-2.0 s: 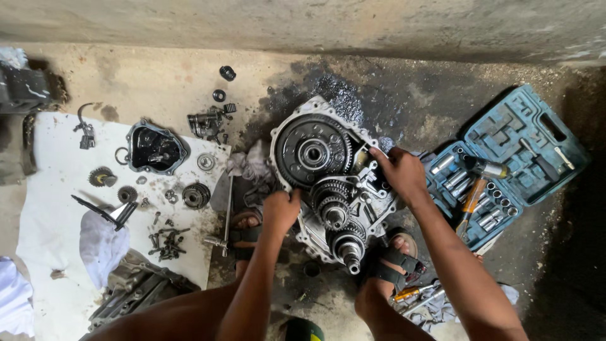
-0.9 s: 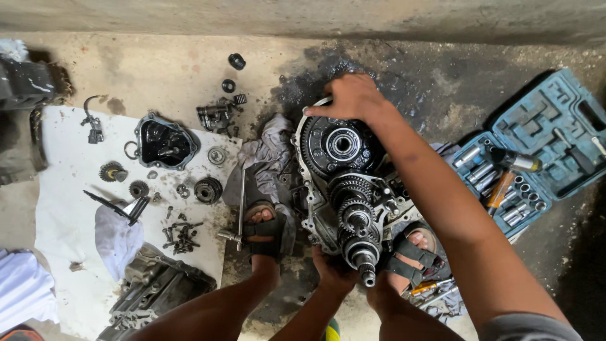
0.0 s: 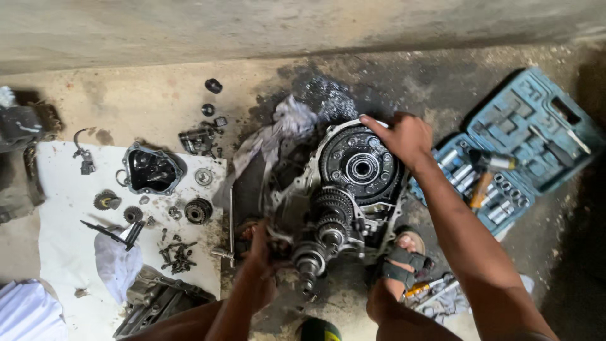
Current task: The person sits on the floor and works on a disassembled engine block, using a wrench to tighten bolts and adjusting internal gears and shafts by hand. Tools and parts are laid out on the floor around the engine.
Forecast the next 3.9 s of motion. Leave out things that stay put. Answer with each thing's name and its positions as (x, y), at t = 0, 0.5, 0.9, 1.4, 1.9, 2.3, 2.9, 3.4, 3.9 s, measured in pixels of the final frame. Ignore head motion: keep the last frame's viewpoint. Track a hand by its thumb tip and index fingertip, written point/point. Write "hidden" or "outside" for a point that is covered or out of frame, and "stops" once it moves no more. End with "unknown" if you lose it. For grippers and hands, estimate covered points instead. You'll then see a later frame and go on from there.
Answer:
open gearbox housing with gears: (339, 199) (327, 198) (326, 194) (330, 188) (335, 197) (332, 224) (332, 224) (331, 206) (332, 201)
left hand: (264, 223)/(278, 232) (262, 138)/(256, 144) (256, 125)/(253, 124) (261, 165)/(255, 164) (273, 163)/(263, 157) (241, 155)/(230, 142) (245, 234)/(226, 195) (267, 183)/(259, 160) (305, 149)/(318, 164)
right hand: (363, 122)/(390, 133) (412, 183)/(409, 205) (408, 181)/(404, 202) (398, 162)/(404, 173) (403, 185)/(407, 189) (489, 237)/(496, 222) (435, 321)/(448, 283) (388, 216)/(408, 222) (403, 204)/(410, 202)

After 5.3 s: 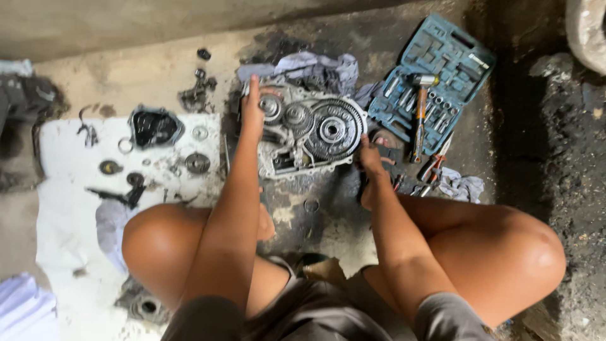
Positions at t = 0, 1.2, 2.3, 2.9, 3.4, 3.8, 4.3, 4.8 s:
left hand: (253, 68)/(282, 88) (270, 114)/(254, 89) (282, 136)/(276, 113) (285, 130)/(284, 107) (294, 124)/(289, 105) (295, 127)/(286, 98) (263, 115)/(263, 95) (267, 121)/(269, 95)
right hand: (364, 122)/(355, 142) (305, 136)/(302, 142) (289, 144)/(289, 153) (313, 149)/(311, 159) (483, 47)/(492, 51) (452, 77)/(455, 81) (450, 84)/(455, 84) (455, 90)/(457, 91)

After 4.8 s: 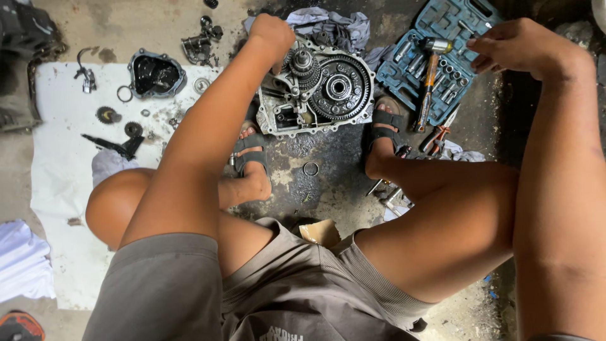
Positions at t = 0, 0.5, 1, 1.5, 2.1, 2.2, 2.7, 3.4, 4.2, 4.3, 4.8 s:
steel gear shaft: (279, 52) hidden hidden hidden hidden (267, 55) (265, 59) (264, 50) stops
left hand: (274, 75)/(278, 47) (265, 76)/(270, 52) (272, 78)/(260, 51) (256, 62)/(267, 54) (259, 78)/(258, 52) (259, 80)/(262, 56) (263, 59)/(261, 37) (274, 68)/(258, 38) (268, 68)/(252, 47) (271, 65)/(255, 37) (271, 59)/(254, 36)
right hand: (474, 45)/(476, 49) (454, 48)/(462, 51) (448, 51)/(456, 53) (442, 44)/(446, 56) (440, 48)/(453, 59) (438, 53)/(444, 53) (436, 45)/(439, 51) (436, 50)/(439, 38) (430, 40)/(443, 32) (426, 43)/(437, 34) (428, 43)/(440, 43)

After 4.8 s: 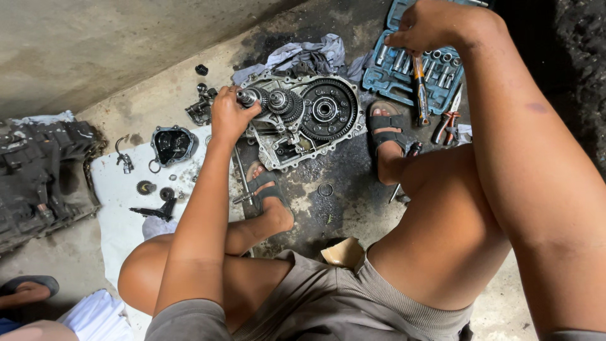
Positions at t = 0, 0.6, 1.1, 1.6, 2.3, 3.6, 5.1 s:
red and black handled screwdriver: (413, 152) (413, 152) (413, 152) (411, 170) (321, 172) (284, 126) (282, 128)
steel gear shaft: (249, 99) (247, 104) (233, 110) (242, 107) (257, 95) (259, 102) (260, 105)
left hand: (257, 104)/(239, 90) (253, 109)/(235, 93) (235, 121)/(223, 112) (251, 113)/(237, 101) (237, 73)/(250, 81) (252, 57)/(249, 86) (253, 56)/(253, 88)
right hand: (391, 46)/(406, 40) (520, 36)/(513, 42) (423, 172)/(424, 173) (408, 159)/(422, 166) (361, 174)/(379, 160) (290, 146)/(305, 145) (287, 149)/(294, 157)

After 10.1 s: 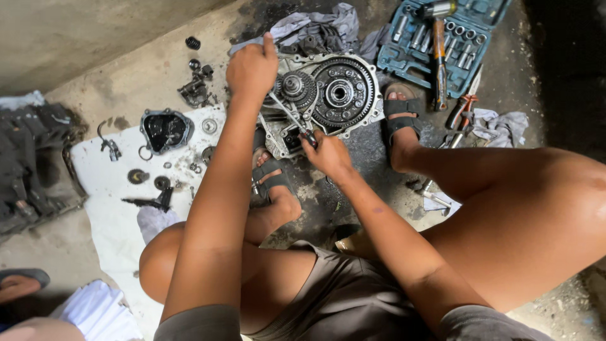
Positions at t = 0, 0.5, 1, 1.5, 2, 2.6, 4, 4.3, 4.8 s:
red and black handled screwdriver: (297, 123) (302, 122) (301, 123) (298, 126) (304, 117) (331, 134) (359, 146) stops
left hand: (269, 34)/(265, 61) (274, 32)/(269, 59) (278, 36)/(266, 60) (225, 94)/(208, 102) (258, 59)/(246, 60) (289, 69)/(263, 68) (275, 106)/(264, 63) (273, 113)/(270, 71) (279, 114)/(267, 70)
right hand: (302, 141)/(314, 144) (309, 140)/(318, 141) (303, 141)/(315, 140) (304, 141)/(313, 140) (308, 135)/(320, 136) (327, 138)/(338, 139) (313, 111)/(308, 65) (310, 116)/(294, 70) (309, 119)/(295, 72)

